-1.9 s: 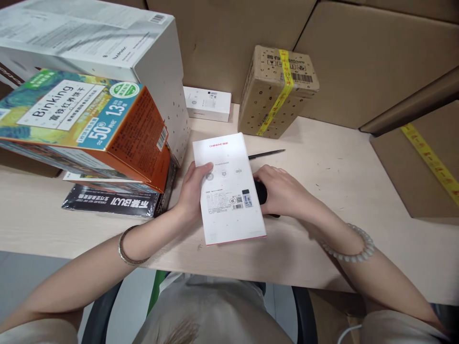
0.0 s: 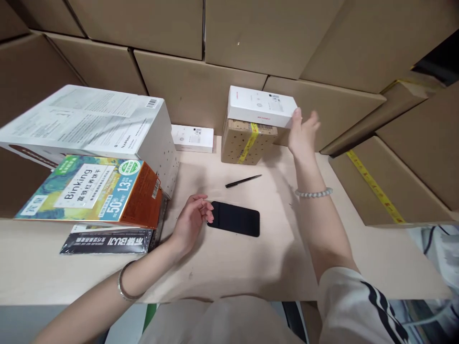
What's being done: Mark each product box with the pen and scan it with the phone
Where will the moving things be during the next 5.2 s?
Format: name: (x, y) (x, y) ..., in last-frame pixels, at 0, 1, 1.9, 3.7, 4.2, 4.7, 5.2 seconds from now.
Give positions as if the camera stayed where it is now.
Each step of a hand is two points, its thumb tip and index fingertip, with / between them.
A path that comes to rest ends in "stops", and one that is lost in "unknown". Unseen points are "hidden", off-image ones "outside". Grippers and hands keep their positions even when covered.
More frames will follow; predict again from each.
white power bank box: (192, 139) (197, 150) (204, 170) (202, 217) (230, 213) (237, 209) (226, 217)
black pen: (243, 181) (243, 181) (243, 181) (264, 187) (274, 171) (267, 176) (296, 213)
left hand: (205, 200)/(205, 199) (220, 212)/(217, 217) (200, 191)/(208, 197) (217, 215)/(231, 233) (209, 206)/(221, 213) (221, 218)/(222, 203) (223, 246)/(223, 225)
right hand: (298, 106)/(301, 104) (196, 168)/(200, 153) (201, 192)/(221, 168) (234, 190)/(236, 194) (243, 162)/(254, 177) (237, 173)/(249, 185) (249, 242)/(248, 209)

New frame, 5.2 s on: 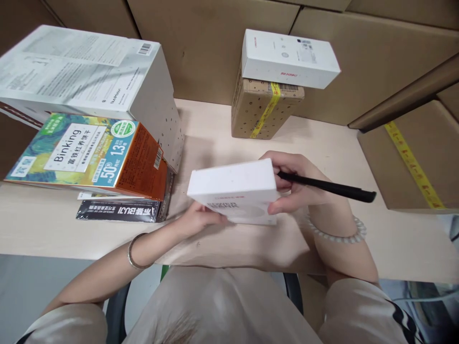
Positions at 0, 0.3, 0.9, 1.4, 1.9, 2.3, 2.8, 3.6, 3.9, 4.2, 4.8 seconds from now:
white power bank box: (233, 191) (224, 202) (232, 197) (227, 198) (225, 198) (225, 197) (218, 184) (213, 178) (209, 175) (217, 171) (222, 175)
black pen: (323, 185) (298, 176) (311, 159) (272, 171) (260, 163) (257, 161) (249, 151) (246, 157) stops
black smartphone: (257, 199) (257, 199) (257, 199) (257, 199) (257, 199) (257, 199) (257, 199) (247, 190) (246, 165) (266, 140) (259, 161)
left hand: (229, 220)/(230, 200) (212, 197)/(227, 189) (227, 186)/(223, 177) (226, 184)/(217, 182) (225, 185)/(216, 183) (224, 184)/(216, 183) (210, 173)/(203, 174) (203, 170)/(196, 169) (199, 173)/(191, 170) (209, 172)/(201, 162) (219, 172)/(212, 164)
right hand: (259, 216)/(260, 183) (248, 167)/(247, 180) (275, 137)/(263, 148) (231, 178)/(245, 175) (232, 178)/(242, 179) (232, 177)/(244, 178) (267, 163)/(264, 161) (246, 208)/(240, 185) (252, 187)/(252, 160) (258, 172)/(279, 135) (253, 195)/(275, 148)

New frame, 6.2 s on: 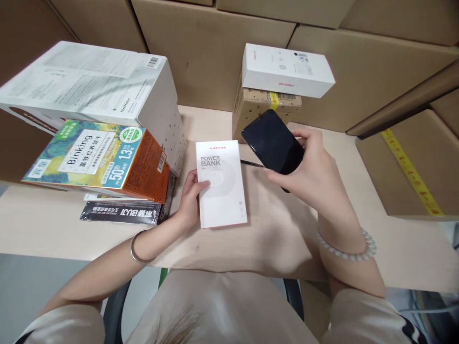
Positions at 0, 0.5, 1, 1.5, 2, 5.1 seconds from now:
white power bank box: (222, 183) (217, 190) (222, 171) (221, 167) (302, 50) (282, 48)
black smartphone: (273, 143) (247, 182) (234, 189) stops
colorful orange Binking biscuit box: (98, 160) (98, 160) (98, 160) (98, 160) (98, 160) (156, 152)
black shrink-wrapped BUJI box: (123, 211) (123, 211) (123, 211) (123, 211) (123, 211) (130, 201)
white and brown Super Meal box: (92, 88) (92, 88) (92, 88) (92, 88) (92, 88) (46, 112)
white and green Super Meal box: (176, 145) (176, 145) (176, 145) (176, 145) (176, 145) (88, 157)
left hand: (209, 181)/(204, 174) (200, 177)/(208, 177) (215, 174)/(213, 172) (222, 178)/(218, 180) (220, 182)/(214, 188) (151, 223)/(132, 235)
right hand: (264, 171)/(284, 137) (251, 197)/(240, 173) (274, 170)/(267, 162) (230, 192)/(215, 171) (320, 85)/(317, 47) unknown

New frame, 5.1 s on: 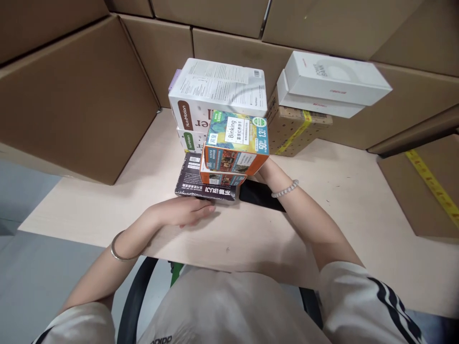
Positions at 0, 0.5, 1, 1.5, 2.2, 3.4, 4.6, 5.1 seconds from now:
colorful orange Binking biscuit box: (236, 143) (217, 144) (215, 141) (225, 143) (223, 144) (295, 173) (283, 213) (294, 210)
orange biscuit box with red house picture: (222, 176) (215, 178) (219, 165) stops
white and green Super Meal box: (192, 140) (184, 133) (210, 138) stops
left hand: (217, 209)/(197, 222) (226, 213)/(210, 224) (254, 226)/(239, 231) (276, 218)/(266, 228) (262, 207)/(268, 195) (288, 213)/(286, 197) (275, 200)/(270, 185) (292, 241)/(275, 183)

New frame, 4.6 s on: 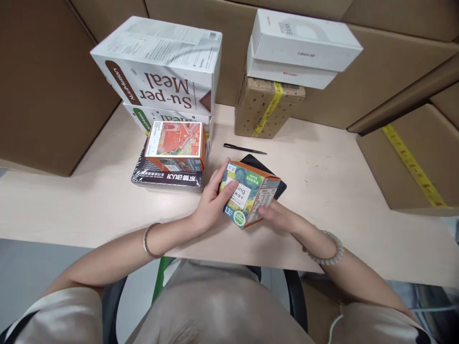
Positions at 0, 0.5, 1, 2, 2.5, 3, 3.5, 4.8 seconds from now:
black pen: (245, 149) (245, 149) (245, 149) (245, 149) (245, 149) (244, 148) (335, 159) (307, 182)
colorful orange Binking biscuit box: (248, 193) (256, 188) (261, 188) (248, 177) (248, 183) (247, 183) (247, 184) (244, 181)
left hand: (236, 178)/(237, 164) (255, 221)/(236, 160) (258, 229)/(242, 177) (230, 165)/(251, 171) (239, 179)/(240, 173) (242, 181)/(237, 173) (242, 183)/(236, 173) (242, 180)/(233, 173)
right hand: (254, 208)/(231, 193) (264, 199)/(247, 174) (262, 221)/(257, 164) (248, 207)/(270, 149) (278, 174)/(281, 137) (264, 151)/(262, 154) (268, 143)/(281, 146) (246, 175)/(258, 180)

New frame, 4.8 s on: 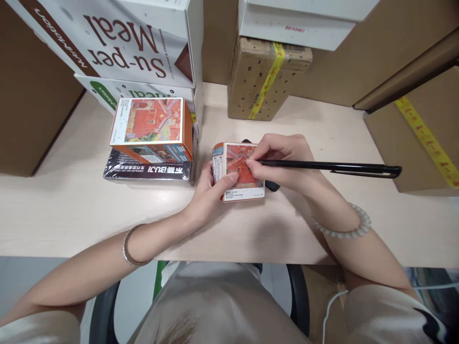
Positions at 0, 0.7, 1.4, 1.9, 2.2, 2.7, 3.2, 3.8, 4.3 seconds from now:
black pen: (326, 167) (328, 163) (272, 138) (268, 138) (267, 139) (267, 139) hidden hidden hidden
black smartphone: (270, 183) (270, 183) (270, 183) (270, 183) (269, 167) (283, 166) (308, 157) (298, 178) (293, 185)
colorful orange Binking biscuit box: (240, 172) (239, 171) (233, 167) (233, 166) (231, 155) (250, 152) (240, 139) (241, 131) (243, 131)
left hand: (237, 170)/(227, 163) (233, 168)/(227, 161) (223, 161)/(235, 172) (224, 162)/(231, 162) (225, 154)/(223, 146) (249, 153)/(240, 143) (234, 140)/(220, 122) (237, 144)/(222, 120) (237, 143)/(224, 123)
right hand: (242, 164)/(256, 169) (242, 156)/(259, 157) (284, 143)/(277, 142) (274, 143)/(270, 139) (256, 179)/(263, 158) (263, 174)/(275, 150) (271, 173)/(298, 132) (258, 188)/(282, 144) (257, 194)/(271, 152)

